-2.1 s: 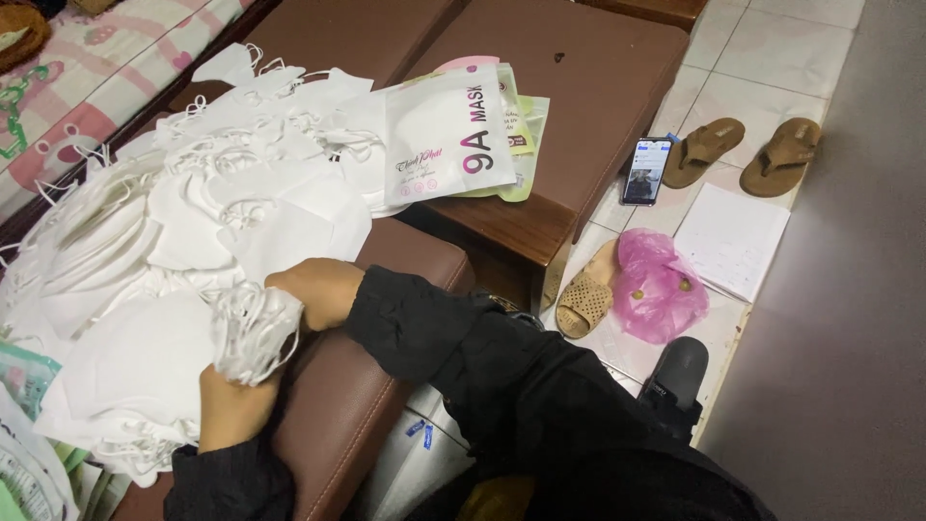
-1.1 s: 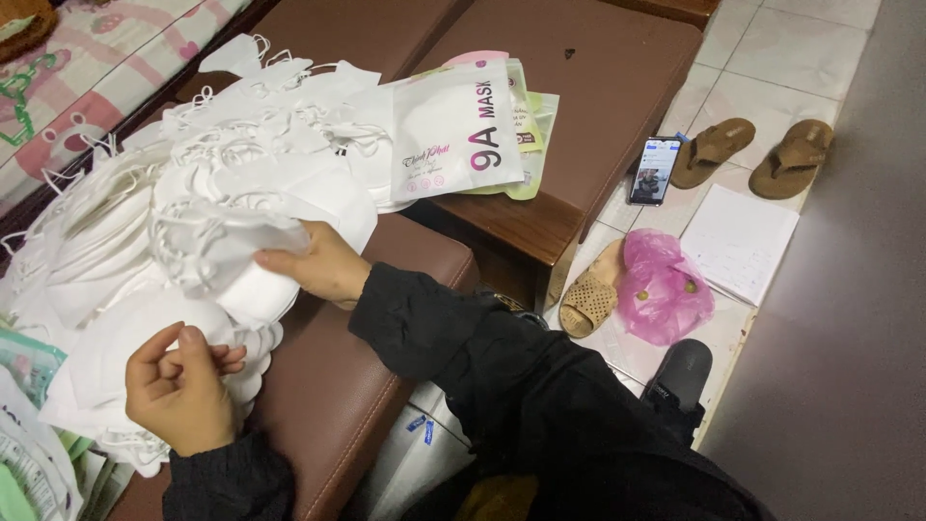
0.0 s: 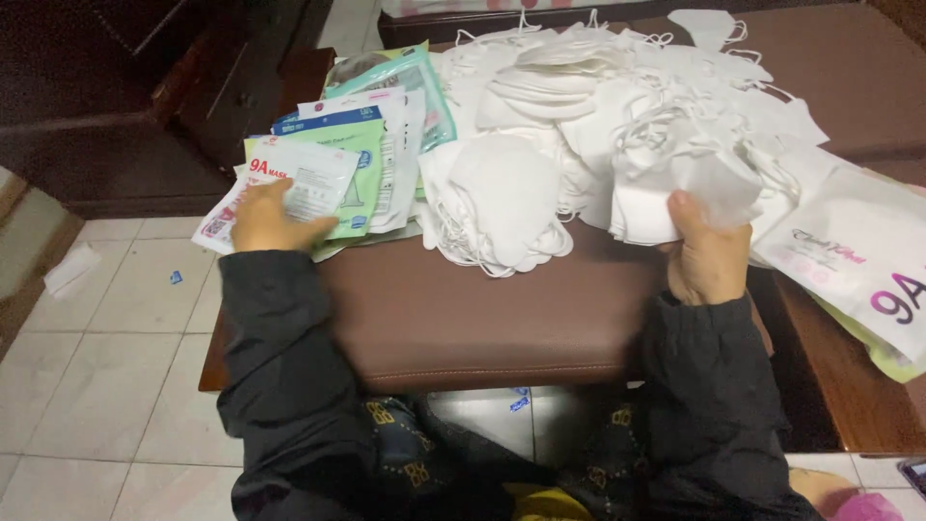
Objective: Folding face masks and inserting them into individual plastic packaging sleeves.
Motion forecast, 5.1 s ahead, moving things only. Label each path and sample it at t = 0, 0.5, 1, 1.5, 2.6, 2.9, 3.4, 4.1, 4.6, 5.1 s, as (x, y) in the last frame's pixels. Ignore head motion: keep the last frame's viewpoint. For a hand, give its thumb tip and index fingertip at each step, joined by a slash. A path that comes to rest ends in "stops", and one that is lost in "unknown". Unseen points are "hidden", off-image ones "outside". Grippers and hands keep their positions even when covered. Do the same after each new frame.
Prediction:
bundle of folded white masks: (680, 185) (675, 195) (684, 189) (700, 167) (666, 170) (605, 254) (545, 289) (518, 297) (535, 301) (551, 239)
plastic sleeve with red 9A MASK lettering: (278, 188) (269, 195) (460, 129) (547, 227) (525, 224) (507, 203) (511, 185) (530, 198) (533, 201) (510, 161)
left hand: (327, 224)/(287, 184) (305, 229)/(299, 213) (466, 242)/(473, 243) (561, 309)/(559, 271) (583, 275)/(571, 273) (559, 278)/(569, 242) (511, 250)/(526, 229) (542, 243)/(551, 238) (510, 206)/(519, 202) (505, 200)/(504, 194)
right hand: (674, 190)/(694, 183) (673, 191)/(696, 181) (708, 195)/(721, 179) (739, 191)/(728, 180) (713, 200)/(709, 171) (645, 257)/(637, 226) (598, 290)/(600, 282) (553, 306)/(535, 281) (585, 301)/(570, 275) (611, 248)/(601, 245)

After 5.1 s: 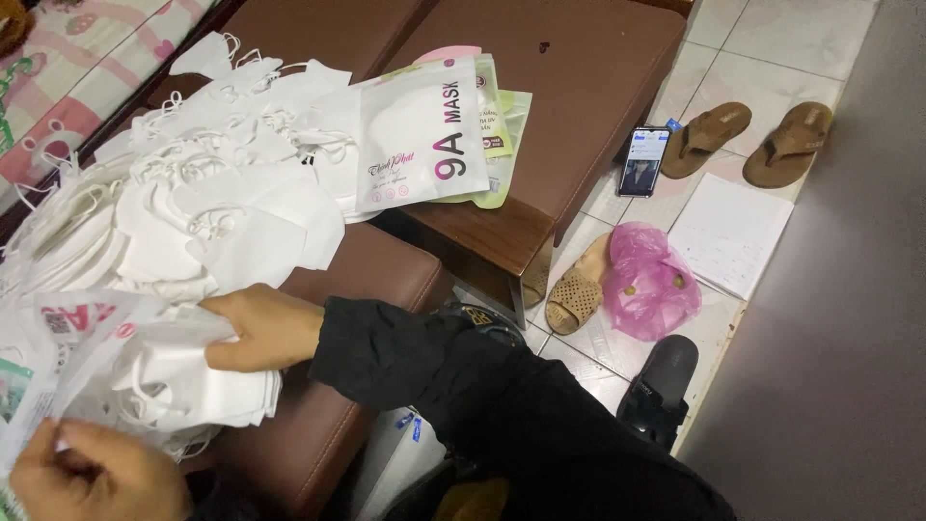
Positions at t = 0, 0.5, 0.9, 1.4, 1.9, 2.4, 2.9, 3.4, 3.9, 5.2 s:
bundle of folded white masks: (191, 376) (174, 347) (132, 339) (117, 321) (138, 378) (159, 435) (156, 367) (394, 105) (407, 125) (407, 125)
plastic sleeve with red 9A MASK lettering: (69, 365) (78, 364) (137, 353) (129, 360) (87, 400) (139, 414) (133, 356) (391, 91) (409, 121) (409, 121)
white mask growing into a stack: hidden hidden hidden hidden hidden hidden hidden (270, 250) (270, 250) (247, 245)
left hand: (65, 426)/(63, 420) (144, 382)/(141, 380) (217, 377)/(208, 369) (297, 405)/(193, 385) (98, 450)/(109, 423) (5, 501)/outside (139, 414)/(120, 390) (218, 353)/(218, 340) (239, 325)/(250, 315) (251, 307)/(221, 266)
right hand: (213, 351)/(220, 345) (180, 356)/(196, 288) (191, 361)/(180, 342) (192, 343)/(177, 329) (187, 344)/(174, 253) (190, 343)/(225, 347) (196, 334)/(195, 311) (399, 87)/(420, 70) (466, 103)/(482, 81) (275, 241)/(269, 202)

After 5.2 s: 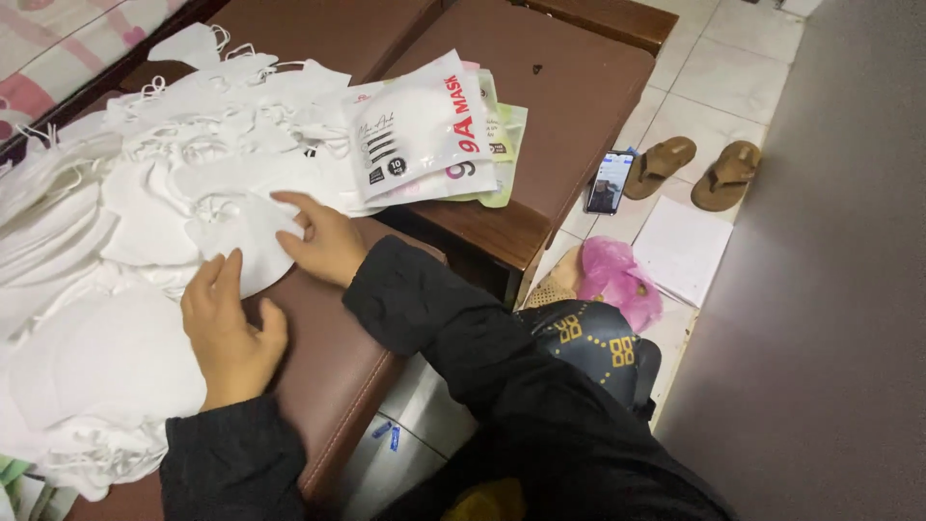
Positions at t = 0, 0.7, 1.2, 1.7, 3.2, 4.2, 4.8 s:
white mask growing into a stack: (246, 240) (176, 288) (185, 310) (182, 307) (175, 328) (190, 314) (203, 331)
folded white face mask: hidden (266, 225) (266, 225) (276, 215) (269, 311) (182, 283) (199, 321)
left hand: (261, 301)/(237, 255) (159, 313)/(71, 317) (156, 317)/(78, 314) (137, 317)/(127, 304) (121, 334)/(109, 318) (97, 340)/(134, 336) (122, 326)/(89, 305)
right hand: (285, 234)/(279, 195) (281, 246)/(285, 218) (298, 247)/(292, 234) (302, 223)/(320, 168) (247, 220)/(237, 205) (223, 212)/(221, 212) (201, 258)/(199, 259)

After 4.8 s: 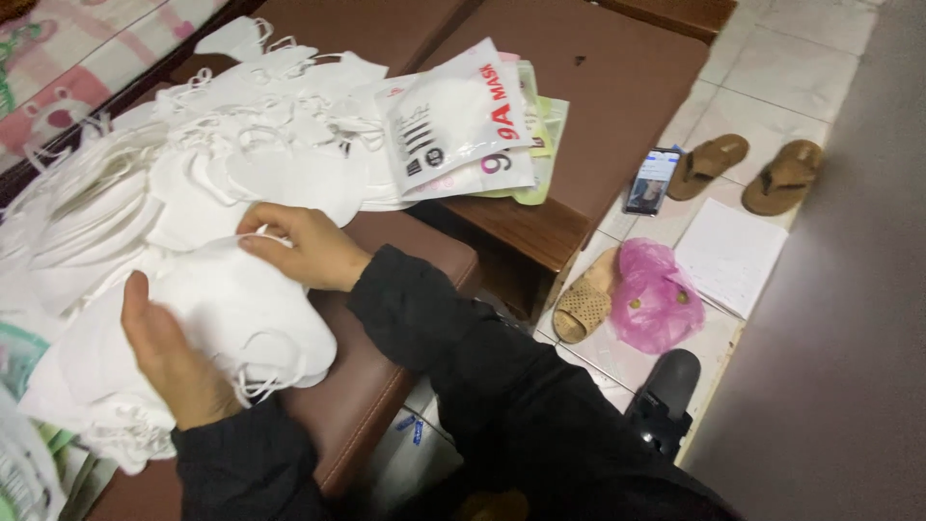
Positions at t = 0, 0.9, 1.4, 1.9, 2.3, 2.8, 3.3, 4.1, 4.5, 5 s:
white mask growing into a stack: (243, 311) (182, 322) (182, 318) (185, 320) (264, 350) (229, 320) (229, 310) (286, 333) (204, 313) (195, 319)
folded white face mask: (297, 174) (295, 178) (293, 182) (238, 164) (260, 344) hidden hidden hidden hidden hidden
folded white face mask: hidden hidden hidden hidden (283, 186) (296, 187) (288, 176) (266, 311) hidden hidden
folded white face mask: hidden hidden hidden hidden hidden hidden hidden (278, 181) (275, 185) (252, 177)
left hand: (169, 302)/(141, 281) (115, 332)/(101, 308) (121, 328)/(107, 308) (123, 327)/(107, 310) (214, 300)/(232, 292) (185, 311)/(72, 293) (174, 314)/(164, 292) (236, 297)/(239, 296) (137, 309)/(141, 304) (145, 318)/(61, 309)
right hand: (243, 240)/(241, 241) (313, 232)/(304, 210) (327, 233)/(310, 204) (295, 165)/(290, 155) (217, 285)/(208, 259) (309, 244)/(301, 193) (312, 198)/(307, 188) (262, 247)/(240, 221) (301, 243)/(287, 198) (299, 177)/(293, 165)

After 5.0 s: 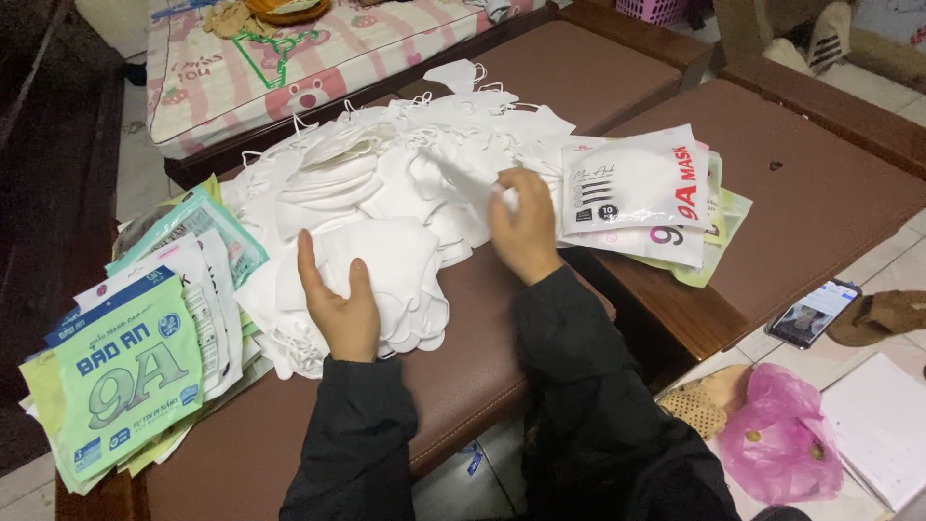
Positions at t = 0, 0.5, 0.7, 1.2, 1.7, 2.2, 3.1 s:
white mask growing into a stack: (383, 278) (433, 327) (423, 306) (404, 284) (402, 286) (405, 285) (392, 298)
folded white face mask: (466, 185) (437, 312) (423, 296) hidden hidden hidden hidden
folded white face mask: hidden hidden hidden (487, 198) (479, 198) (480, 162) (386, 277)
left hand: (354, 263)/(312, 236) (414, 274)/(423, 275) (396, 267)/(395, 268) (359, 254)/(361, 253) (361, 255)/(363, 253) (366, 254)/(368, 252) (318, 248)/(347, 251)
right hand: (499, 196)/(497, 186) (417, 260)/(418, 234) (457, 228)/(457, 209) (469, 242)/(470, 223) (461, 240)/(473, 211) (480, 201)/(479, 195) (440, 256)/(431, 259)

